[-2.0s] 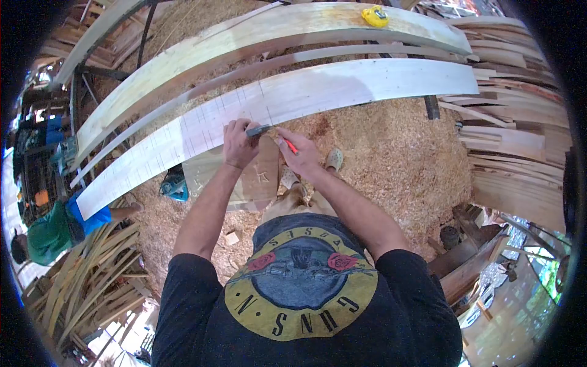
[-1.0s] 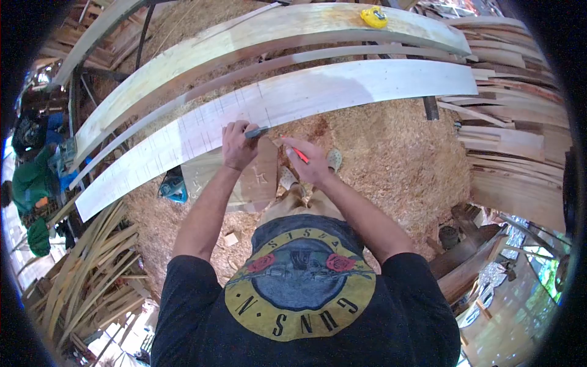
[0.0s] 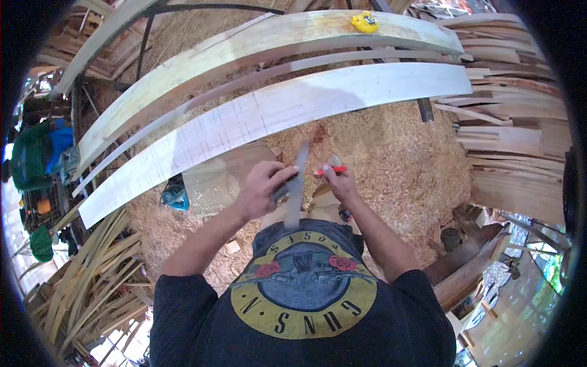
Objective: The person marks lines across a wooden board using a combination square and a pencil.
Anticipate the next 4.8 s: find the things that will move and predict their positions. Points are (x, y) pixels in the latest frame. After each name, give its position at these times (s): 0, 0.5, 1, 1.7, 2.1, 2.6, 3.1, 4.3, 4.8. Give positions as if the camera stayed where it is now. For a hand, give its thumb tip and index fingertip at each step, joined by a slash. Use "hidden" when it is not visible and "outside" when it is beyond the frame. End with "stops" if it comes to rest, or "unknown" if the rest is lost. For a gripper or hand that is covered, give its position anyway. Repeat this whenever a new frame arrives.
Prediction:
metal combination square: (294, 185) (268, 144) (268, 142) (270, 140) (269, 138) stops
red carpenter pencil: (332, 170) (327, 171) (327, 169) (300, 162) (287, 159) (288, 159) (289, 160) (321, 129) (297, 98)
left hand: (280, 191)/(295, 170) (254, 154)/(259, 146) (256, 147)/(259, 139) (260, 145)/(261, 138) (259, 145)/(266, 125) (263, 142)/(265, 125) stops
right hand: (323, 168)/(319, 171) (317, 171)/(315, 172) (317, 169)/(315, 169) (291, 164)/(288, 158) (283, 161)/(280, 150) (284, 161)/(280, 151) (284, 162)/(280, 152) (320, 108)/(308, 121) (281, 94)/(285, 92)

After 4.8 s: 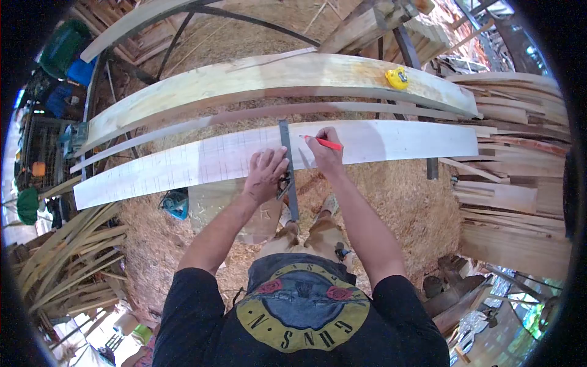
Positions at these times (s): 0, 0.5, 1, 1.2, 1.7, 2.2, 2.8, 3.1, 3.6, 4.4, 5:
red carpenter pencil: (324, 143) (306, 138) (304, 138) (307, 156) (306, 154) (303, 141) (305, 154) (303, 145) (313, 171) (308, 168) (311, 175)
right hand: (310, 137)/(313, 135) (296, 135)/(295, 127) (294, 136)/(293, 130) (298, 150)/(297, 144) (296, 148)/(295, 141) (295, 137)/(294, 130) (296, 145)/(295, 138) (293, 138)/(293, 131) (302, 164)/(301, 156) (297, 162)/(298, 157) (298, 168)/(297, 164)

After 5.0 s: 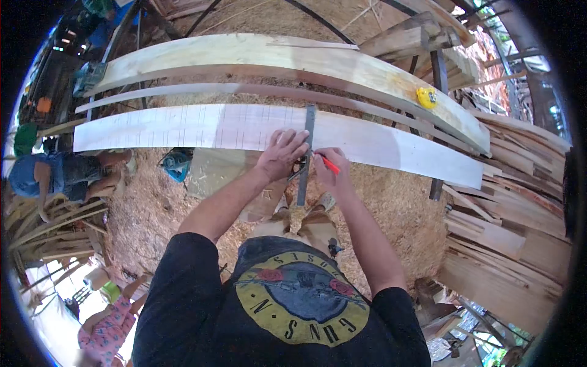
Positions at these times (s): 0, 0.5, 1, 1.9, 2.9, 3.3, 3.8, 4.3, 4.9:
red carpenter pencil: (328, 164) (329, 153) (333, 157) (333, 192) (341, 218) (340, 219) (340, 217) (333, 192) (320, 174)
right hand: (318, 155)/(318, 151) (318, 147)/(318, 144) (322, 148)/(323, 142) (323, 187)/(324, 182) (332, 213)/(332, 212) (332, 213)/(333, 211) (331, 212)/(331, 210) (323, 181)/(319, 175) (316, 168)/(314, 163)

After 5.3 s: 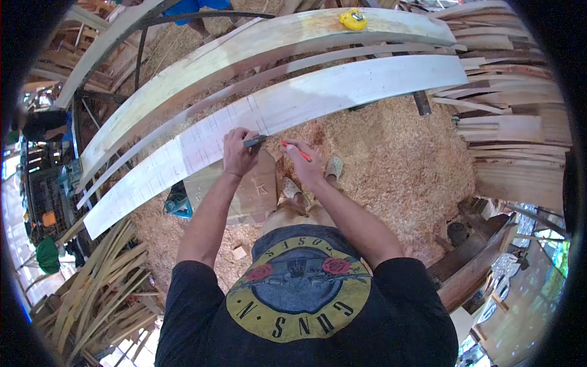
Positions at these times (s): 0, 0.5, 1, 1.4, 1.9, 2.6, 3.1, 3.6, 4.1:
metal combination square: (255, 140) (254, 141) (254, 142) (254, 142) (254, 141) (305, 160) (282, 137) stops
red carpenter pencil: (299, 151) (297, 152) (290, 146) (296, 150) (324, 154) (337, 172) (306, 162) stops
left hand: (259, 143)/(258, 136) (259, 142)/(258, 135) (262, 142)/(258, 136) (261, 142)/(257, 136) (260, 142)/(257, 135) (299, 172)/(301, 158) (275, 155)/(276, 136) (270, 153)/(271, 135) (269, 154)/(273, 132)
right hand: (290, 147)/(285, 142) (287, 146)/(281, 139) (282, 143)/(278, 139) (288, 145)/(282, 142) (317, 149)/(307, 144) (325, 177)/(314, 179) (294, 167)/(293, 164) (293, 164)/(289, 158) (293, 164)/(289, 157)

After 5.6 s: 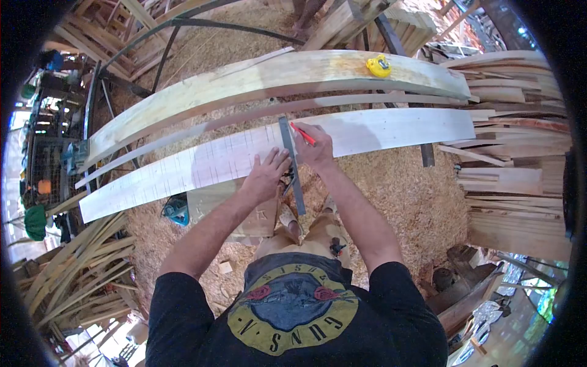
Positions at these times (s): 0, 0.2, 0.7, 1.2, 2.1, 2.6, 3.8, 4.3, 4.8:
red carpenter pencil: (304, 134) (302, 135) (302, 139) (305, 150) (304, 147) (314, 161) (311, 173) (307, 157) (310, 160)
right hand: (297, 134)/(296, 124) (296, 135)/(295, 126) (296, 138)/(296, 130) (298, 146)/(297, 138) (298, 145)/(297, 138) (308, 159)/(307, 150) (303, 170)/(302, 163) (300, 156)/(299, 152) (305, 160)/(303, 152)

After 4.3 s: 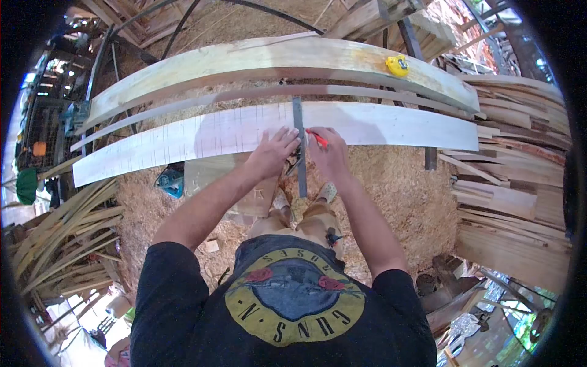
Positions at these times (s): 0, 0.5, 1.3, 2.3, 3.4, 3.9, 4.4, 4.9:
red carpenter pencil: (318, 139) (322, 142) (331, 166) (347, 202) (342, 199) (330, 174) (319, 163) (327, 168)
left hand: (281, 161)/(297, 139) (283, 162)/(298, 138) (281, 163)/(298, 139) (290, 155)/(290, 149) stops
right hand: (312, 137)/(311, 133) (317, 141)/(315, 133) (323, 166)/(321, 159) (338, 200)/(336, 200) (332, 196)/(331, 194) (323, 167)/(319, 163) (314, 155)/(310, 151) (322, 160)/(316, 155)

